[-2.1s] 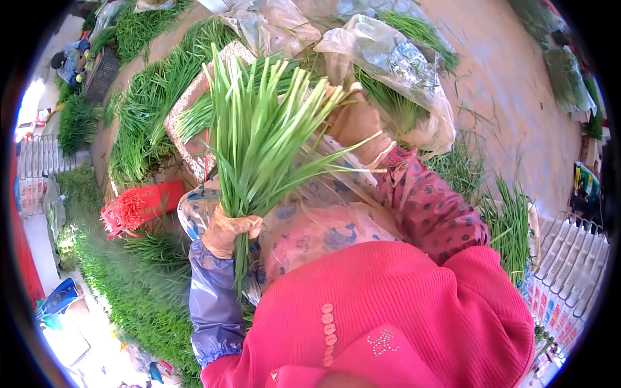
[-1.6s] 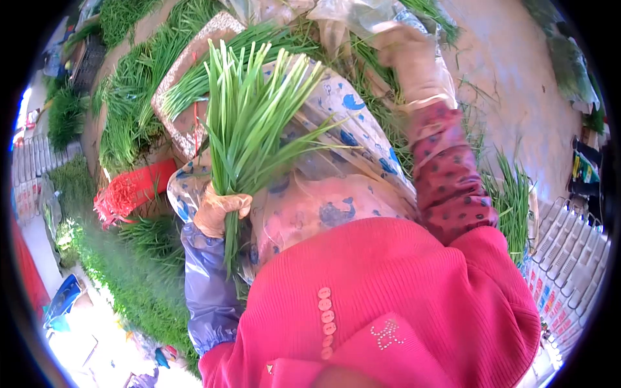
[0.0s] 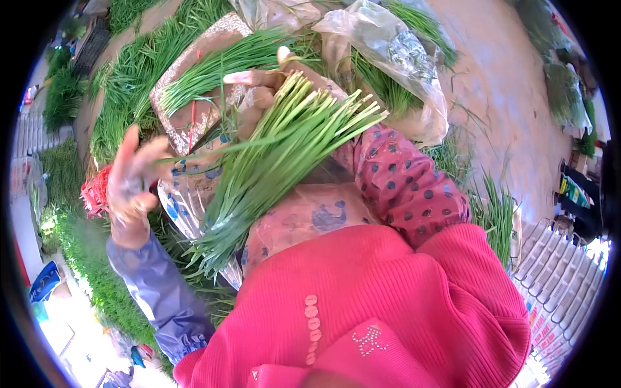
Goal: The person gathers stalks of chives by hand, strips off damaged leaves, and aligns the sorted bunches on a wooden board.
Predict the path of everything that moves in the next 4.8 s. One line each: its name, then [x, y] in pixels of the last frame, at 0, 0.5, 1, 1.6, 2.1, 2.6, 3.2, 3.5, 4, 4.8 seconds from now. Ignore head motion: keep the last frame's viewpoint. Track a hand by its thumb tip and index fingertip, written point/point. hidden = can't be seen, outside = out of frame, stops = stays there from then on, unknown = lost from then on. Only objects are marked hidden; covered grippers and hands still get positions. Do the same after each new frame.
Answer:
bunch of green chives: [279, 153] [312, 155] [309, 155] [309, 160] [308, 158] [308, 156] [317, 161] [376, 58] [362, 46] [242, 55]
left hand: [147, 207]/[141, 129] [284, 192]/[307, 148] [289, 196]/[303, 153] [289, 203]/[303, 155] [285, 197]/[306, 153] [294, 190]/[314, 146] [318, 190]/[314, 151] [288, 161]/[291, 142] [274, 141]/outside [222, 48]/[226, 36]
right hand: [282, 60]/[232, 86] [297, 76]/[273, 83] [387, 126]/[381, 127] [387, 128]/[375, 120] [495, 130]/[492, 130] [397, 111]/[370, 82] [312, 138]/[304, 100] unknown

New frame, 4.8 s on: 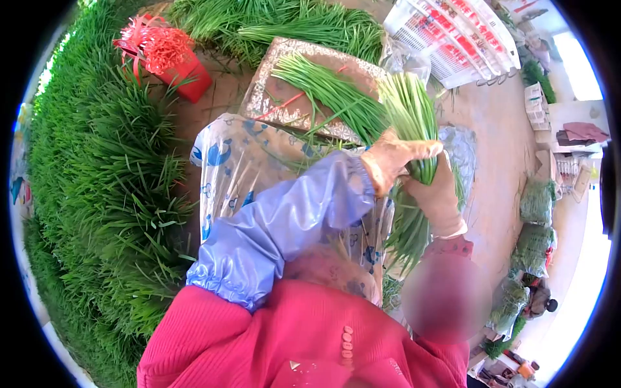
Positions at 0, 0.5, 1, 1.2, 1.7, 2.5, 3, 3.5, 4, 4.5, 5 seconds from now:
bunch of green chives: [419, 155] [418, 125] [345, 78] [345, 88] [336, 106] [323, 107] [319, 108] [318, 107] [317, 106] [313, 106] [315, 110]
clear plastic bag of chives: [429, 211] [429, 211] [429, 211] [429, 211] [429, 211] [430, 199] [417, 212] [415, 214] [411, 217] [413, 216] [417, 206]
left hand: [423, 140]/[423, 129] [337, 164]/[336, 151] [328, 198]/[339, 183] [323, 147]/[328, 138] [295, 94]/[321, 67] [290, 71]/[302, 59] [302, 72]/[307, 61] [296, 85]/[318, 64] [299, 75]/[315, 63] [288, 69]/[308, 57] [292, 73]/[307, 58]
right hand: [410, 176]/[436, 138] [416, 148]/[426, 124] [332, 84]/[335, 63] [328, 89]/[329, 71] [390, 111]/[395, 98] [419, 232]/[424, 235] [391, 225]/[406, 236] [401, 239]/[400, 243] [395, 233]/[406, 234] [393, 230]/[403, 236] [397, 233]/[400, 237]

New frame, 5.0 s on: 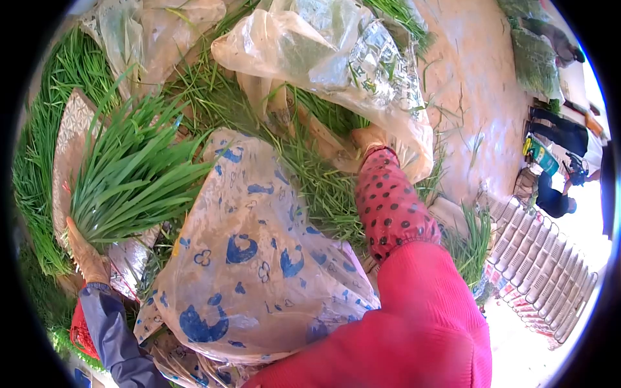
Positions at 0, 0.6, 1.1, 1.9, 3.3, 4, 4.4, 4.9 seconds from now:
bunch of green chives: [131, 179] [128, 172] [128, 174] [132, 182] [100, 350] hidden hidden hidden
bunch of green chives: hidden hidden hidden [350, 115] [535, 204] outside hidden [113, 365]
clear plastic bag of chives: [344, 78] [346, 85] [358, 91] [349, 96] [298, 151] stops
left hand: [84, 235]/[66, 216] [93, 240]/[66, 215] [89, 243]/[66, 212] [88, 237]/[68, 214] outside/[194, 346] outside [91, 356]/[74, 350] [106, 354]/[85, 336]
right hand: [358, 131]/[368, 127] [341, 129]/[366, 113] [376, 135]/[383, 130] [365, 138]/[375, 127] [502, 279]/[544, 238] outside unknown

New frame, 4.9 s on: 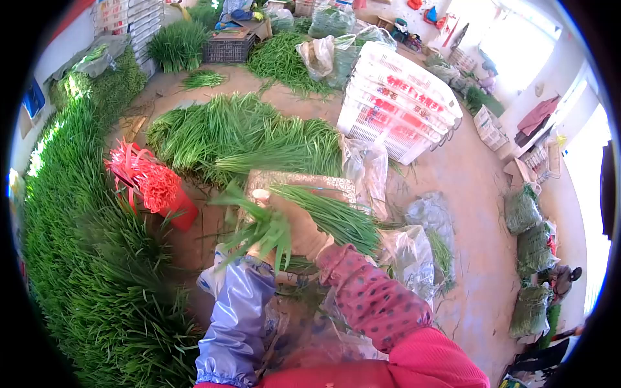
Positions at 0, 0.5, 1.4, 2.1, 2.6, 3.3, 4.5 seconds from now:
bunch of green chives: [264, 228] [304, 219] [363, 271] [364, 315] [364, 320] [367, 308] [357, 317]
left hand: [284, 225]/[276, 205] [306, 273]/[317, 272] [347, 316]/[355, 303] [338, 348]/[352, 329] [328, 354]/[337, 332] [324, 335]/[341, 317] [322, 306]/[358, 307]
right hand: [263, 217]/[255, 202] [288, 225]/[286, 213] [354, 305]/[351, 292] [405, 274]/[399, 274] [445, 293]/[440, 286] [427, 310]/[422, 302] [389, 326]/[386, 325]

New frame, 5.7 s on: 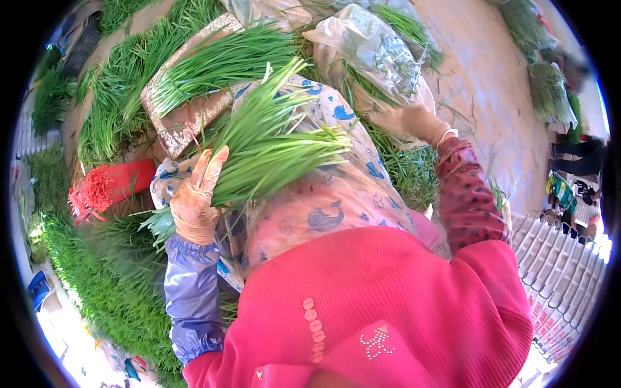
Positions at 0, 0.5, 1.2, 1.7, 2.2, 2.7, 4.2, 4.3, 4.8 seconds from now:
bunch of green chives: [262, 150] [265, 153] [239, 150] [235, 149] [236, 153] [229, 165] [209, 182] [215, 180] [208, 172]
left hand: [234, 194]/[226, 150] [217, 192]/[226, 158] [209, 194]/[194, 160] [222, 220]/[220, 193] [221, 219]/[218, 195] [217, 235]/[216, 207] [213, 238]/[219, 201] [216, 238]/[222, 202] [196, 235]/[215, 202]
right hand: [403, 120]/[397, 116] [303, 59]/[297, 60] [339, 81]/[333, 69] [265, 42]/[263, 46] [280, 95]/[263, 73] [307, 91]/[300, 83] [275, 27]/[272, 29] [248, 50]/[244, 59] [247, 56]/[253, 47]

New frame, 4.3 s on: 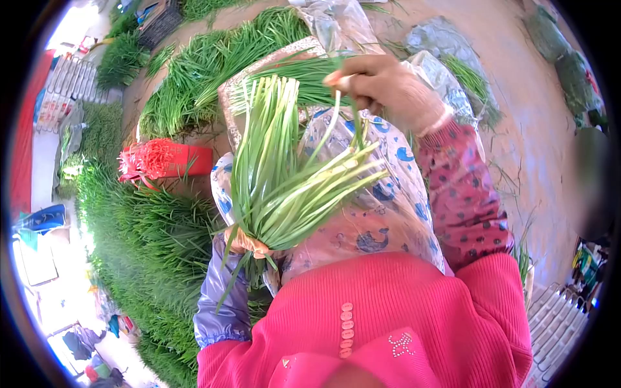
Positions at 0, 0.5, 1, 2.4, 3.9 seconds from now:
bunch of green chives: [281, 184] [277, 176] [256, 171] [306, 157] [345, 10]
left hand: [267, 235]/[281, 206] [250, 226]/[274, 204] [246, 231]/[260, 202] [297, 231]/[304, 206] [262, 188]/[236, 150]
right hand: [346, 83]/[340, 90] [337, 85]/[342, 79] [376, 96]/[365, 65] [334, 115]/[299, 78] outside

